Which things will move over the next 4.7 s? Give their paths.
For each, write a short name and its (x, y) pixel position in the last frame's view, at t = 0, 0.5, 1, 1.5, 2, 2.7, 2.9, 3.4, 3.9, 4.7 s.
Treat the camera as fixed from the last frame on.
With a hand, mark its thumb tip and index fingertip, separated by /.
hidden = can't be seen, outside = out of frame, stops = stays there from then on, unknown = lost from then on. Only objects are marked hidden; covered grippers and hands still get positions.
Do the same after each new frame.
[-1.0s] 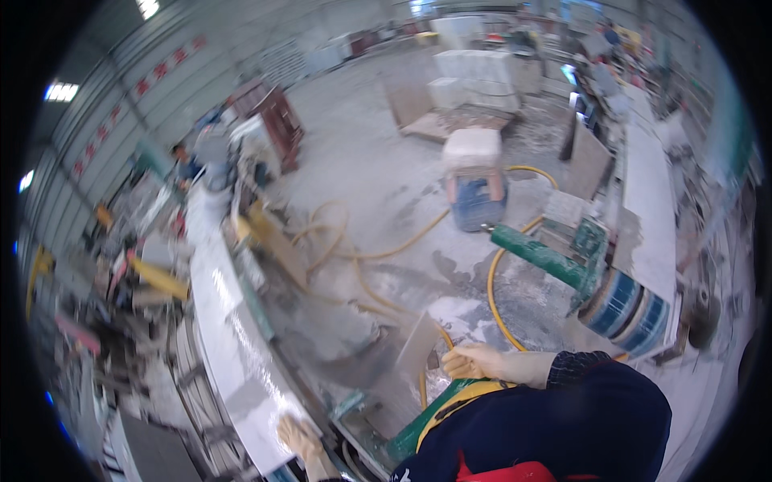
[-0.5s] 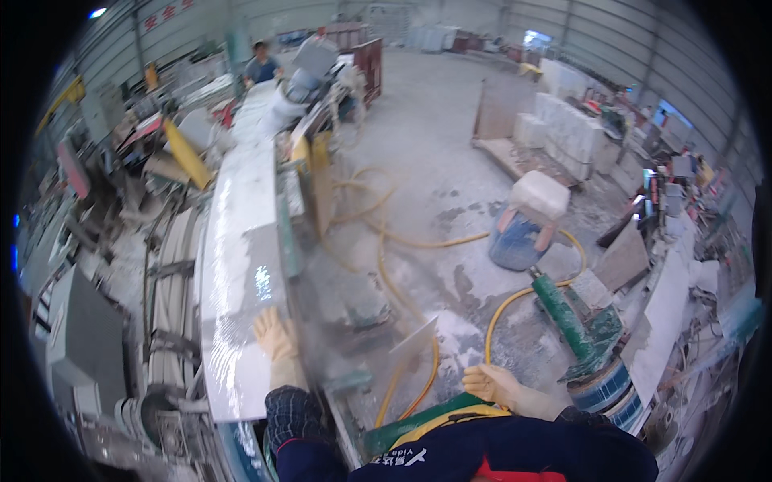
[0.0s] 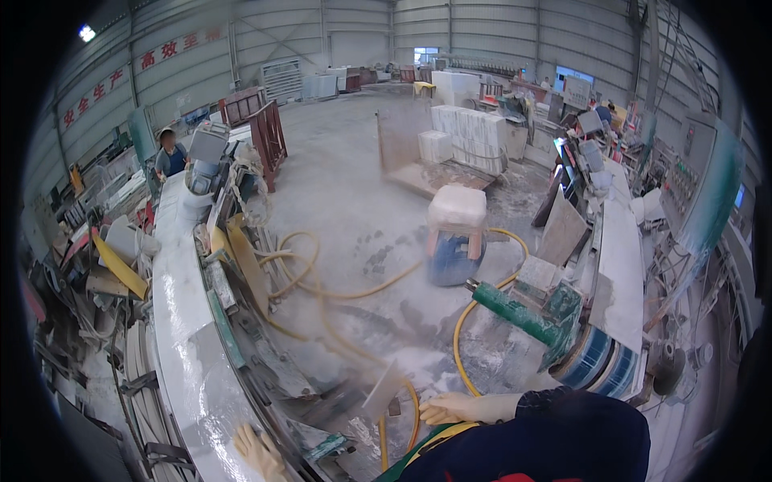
left hand: (262, 437)/(244, 427) outside outside outside outside outside outside outside outside outside
right hand: (428, 402)/(422, 409) (433, 400)/(429, 404) (434, 401)/(431, 405) (436, 401)/(434, 402) (438, 402)/(433, 403) (431, 398)/(429, 401) (433, 400)/(429, 403) (447, 404)/(444, 403) stops

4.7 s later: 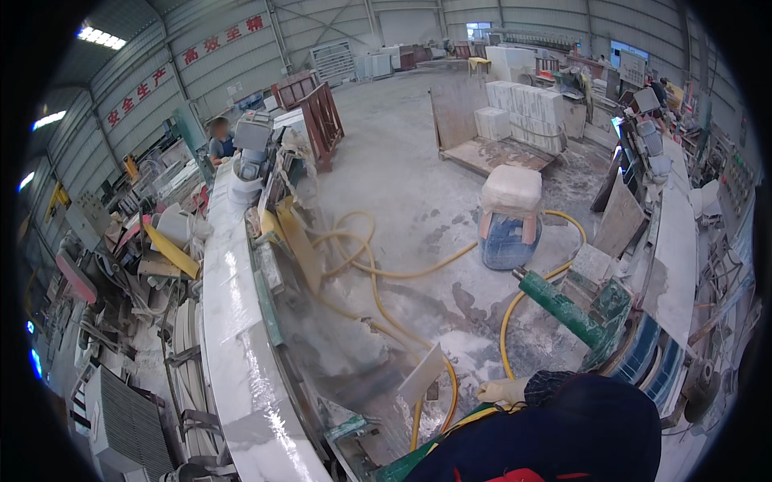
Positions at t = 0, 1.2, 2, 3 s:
white marble tile: (269, 448) (252, 468) (240, 481) (228, 467)
right hand: (477, 400)/(476, 397) (493, 387)/(490, 385) (495, 386)/(492, 385) (513, 390)/(509, 387)

